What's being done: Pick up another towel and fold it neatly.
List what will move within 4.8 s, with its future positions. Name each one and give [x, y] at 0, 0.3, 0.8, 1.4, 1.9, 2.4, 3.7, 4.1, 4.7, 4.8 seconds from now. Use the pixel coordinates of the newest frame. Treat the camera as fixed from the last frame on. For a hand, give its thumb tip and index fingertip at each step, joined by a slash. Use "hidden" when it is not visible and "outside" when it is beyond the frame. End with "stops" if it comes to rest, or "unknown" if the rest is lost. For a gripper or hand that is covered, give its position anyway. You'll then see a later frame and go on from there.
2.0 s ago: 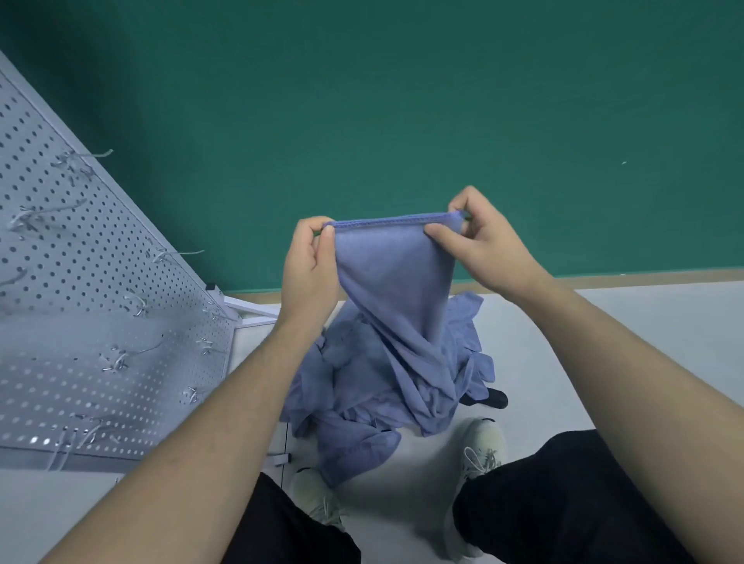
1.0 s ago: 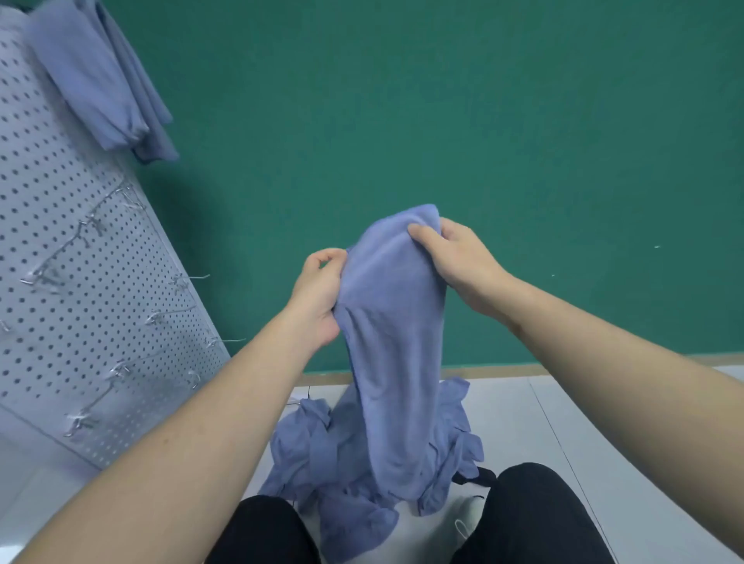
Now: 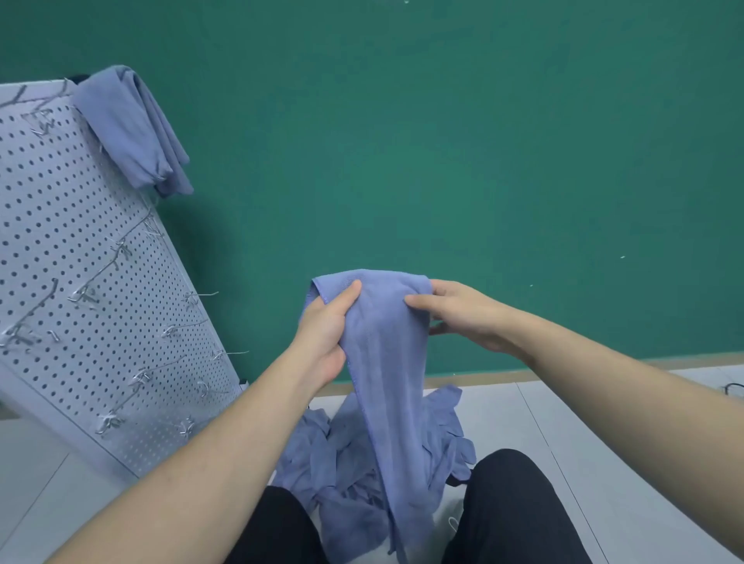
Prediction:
lavender-blue towel: [387, 366] [385, 350] [417, 372] [374, 338] [424, 368] [372, 352] [396, 388] [402, 384] [399, 344] [397, 362]
left hand: [360, 285]/[366, 285] [350, 269]/[352, 274] [387, 325]/[388, 299] [357, 295]/[352, 275] [376, 322]/[386, 317] [350, 290]/[354, 290] [360, 338]/[365, 335] [359, 329]/[357, 339] [345, 269]/[357, 279] [341, 272]/[346, 293]
right hand: [405, 298]/[389, 298] [411, 273]/[394, 290] [408, 263]/[399, 286] [400, 292]/[391, 308] [410, 259]/[408, 286] [398, 302]/[395, 310] [423, 320]/[416, 312] [427, 322]/[430, 317] [413, 257]/[421, 269] [387, 284]/[411, 273]

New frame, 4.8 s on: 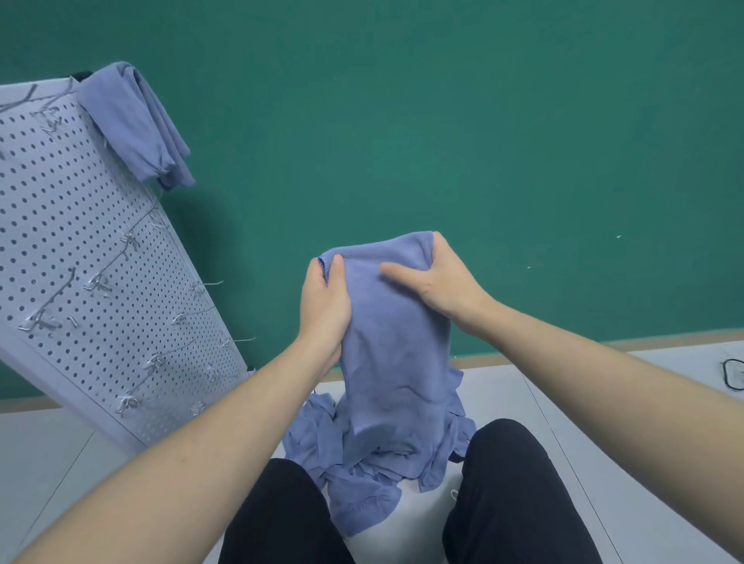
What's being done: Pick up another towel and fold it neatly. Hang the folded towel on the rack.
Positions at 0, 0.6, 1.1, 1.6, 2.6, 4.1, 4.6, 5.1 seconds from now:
lavender-blue towel: [393, 337] [386, 331] [381, 348] [369, 329] [373, 333] [136, 152] [108, 98] [91, 119]
left hand: [338, 254]/[344, 275] [362, 281]/[346, 290] [361, 269]/[373, 275] [344, 260]/[355, 257] [279, 314]/[272, 303] [111, 133]/[151, 138] [78, 78]/[78, 80] [39, 106]/[37, 107]
right hand: [381, 264]/[405, 254] [389, 276]/[406, 273] [377, 263]/[374, 278] [376, 277]/[360, 254] [348, 309]/[365, 313] [166, 144]/[165, 116] [125, 44]/[108, 34] [94, 77]/[88, 86]

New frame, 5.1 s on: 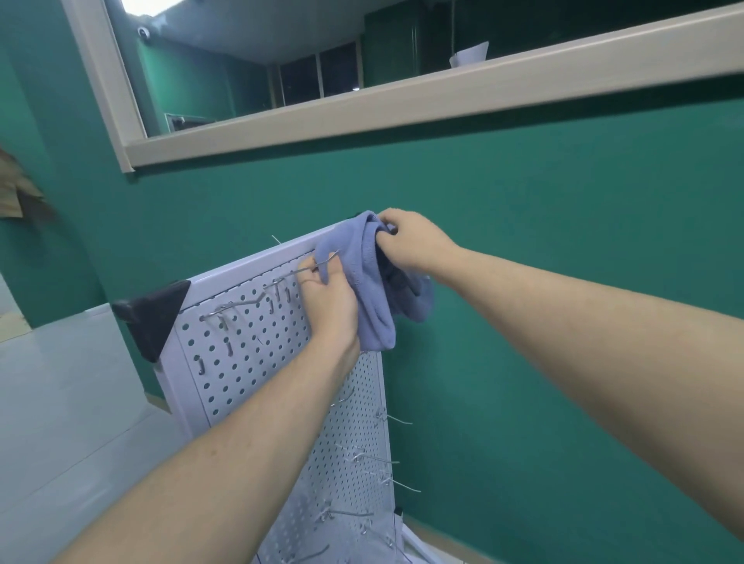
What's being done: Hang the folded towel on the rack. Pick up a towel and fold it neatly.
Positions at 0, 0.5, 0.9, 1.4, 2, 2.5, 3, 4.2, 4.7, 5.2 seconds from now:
lavender-blue towel: [370, 277] [367, 272] [366, 295] [366, 295] hidden hidden hidden hidden hidden hidden
left hand: [331, 256]/[329, 256] [354, 294]/[336, 255] [397, 357]/[371, 309] [507, 531]/[498, 475] outside outside outside outside outside outside
right hand: [382, 232]/[373, 239] [357, 285]/[367, 287] [398, 335]/[411, 352] [615, 522]/[619, 523] outside outside outside outside outside outside

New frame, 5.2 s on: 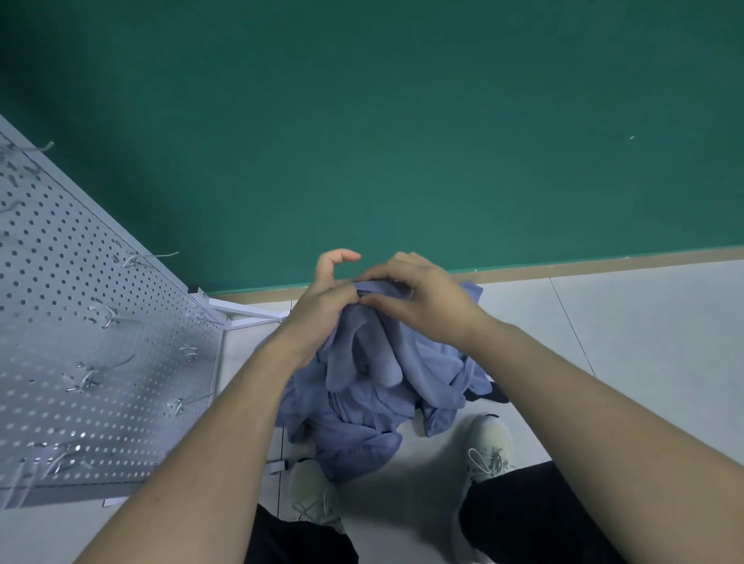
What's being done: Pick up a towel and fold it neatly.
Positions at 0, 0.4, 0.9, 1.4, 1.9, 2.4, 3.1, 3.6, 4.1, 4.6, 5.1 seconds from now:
lavender-blue towel: [378, 343] [376, 314] [378, 324] [384, 326] [399, 308] [397, 315] [381, 308] [390, 317] [399, 326] [389, 337] [395, 321]
left hand: [361, 298]/[363, 261] [350, 284]/[359, 275] [366, 268]/[381, 261] [373, 313]/[360, 314] [346, 281]/[326, 297] [330, 286]/[326, 286] [298, 268]/[300, 269] [344, 269]/[354, 273] [385, 275]/[394, 261] [381, 271]/[391, 256] [361, 255]/[372, 269]
right hand: [365, 294]/[358, 277] [420, 237]/[425, 255] [376, 278]/[379, 259] [411, 244]/[405, 256] [482, 217]/[468, 236] [476, 230]/[469, 250] [457, 249]/[470, 257] [418, 263]/[432, 268] [393, 267]/[401, 274] [391, 272]/[368, 268] [396, 289]/[394, 253]

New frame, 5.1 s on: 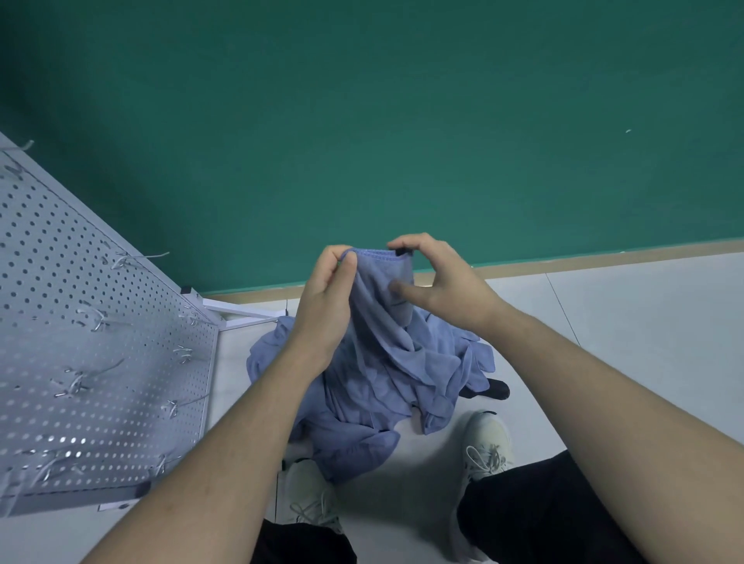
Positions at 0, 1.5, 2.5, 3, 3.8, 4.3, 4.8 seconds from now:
lavender-blue towel: [389, 320] [493, 236] [623, 309] [477, 293] [680, 346] [449, 270] [577, 413]
left hand: [354, 254]/[366, 267] outside outside outside [674, 135]/[601, 176] outside/[431, 80] unknown
right hand: [391, 288]/[388, 251] outside unknown

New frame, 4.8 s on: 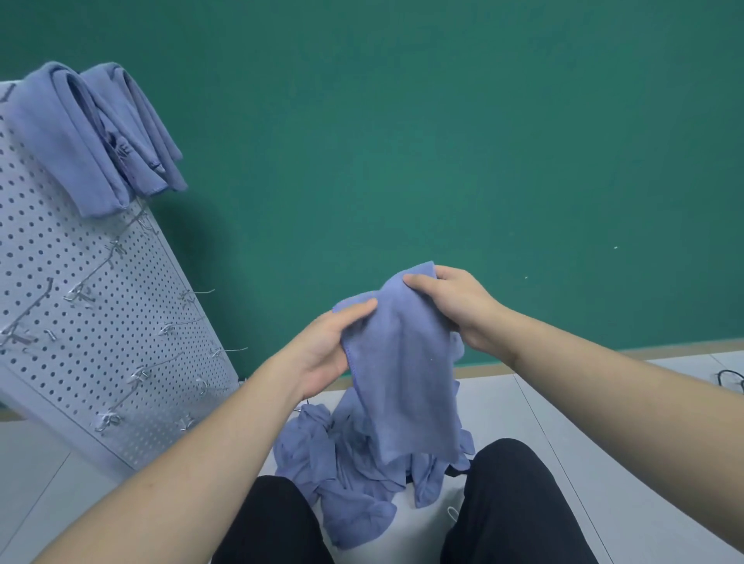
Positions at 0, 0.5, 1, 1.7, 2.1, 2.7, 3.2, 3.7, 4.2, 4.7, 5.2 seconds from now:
lavender-blue towel: [405, 361] [375, 349] [397, 351] [390, 358] [392, 353] [402, 342] [394, 365] [406, 355] [385, 368] [401, 341] [394, 347]
left hand: [378, 304]/[395, 308] [363, 283]/[370, 281] [353, 293]/[356, 299] [362, 309]/[367, 292] [358, 314]/[370, 298] [363, 286]/[358, 290] [359, 273]/[356, 282] [378, 300]/[360, 310] [375, 290]/[371, 287] [376, 271]/[381, 273] [363, 263]/[378, 267]
right hand: [404, 278]/[401, 288] [400, 299]/[394, 311] [402, 280]/[407, 288] [420, 296]/[410, 272] [417, 301]/[406, 277] [425, 268]/[428, 275] [392, 288]/[406, 276] [403, 286]/[419, 294] [379, 286]/[391, 293] [403, 265]/[371, 275] [379, 307]/[403, 296]

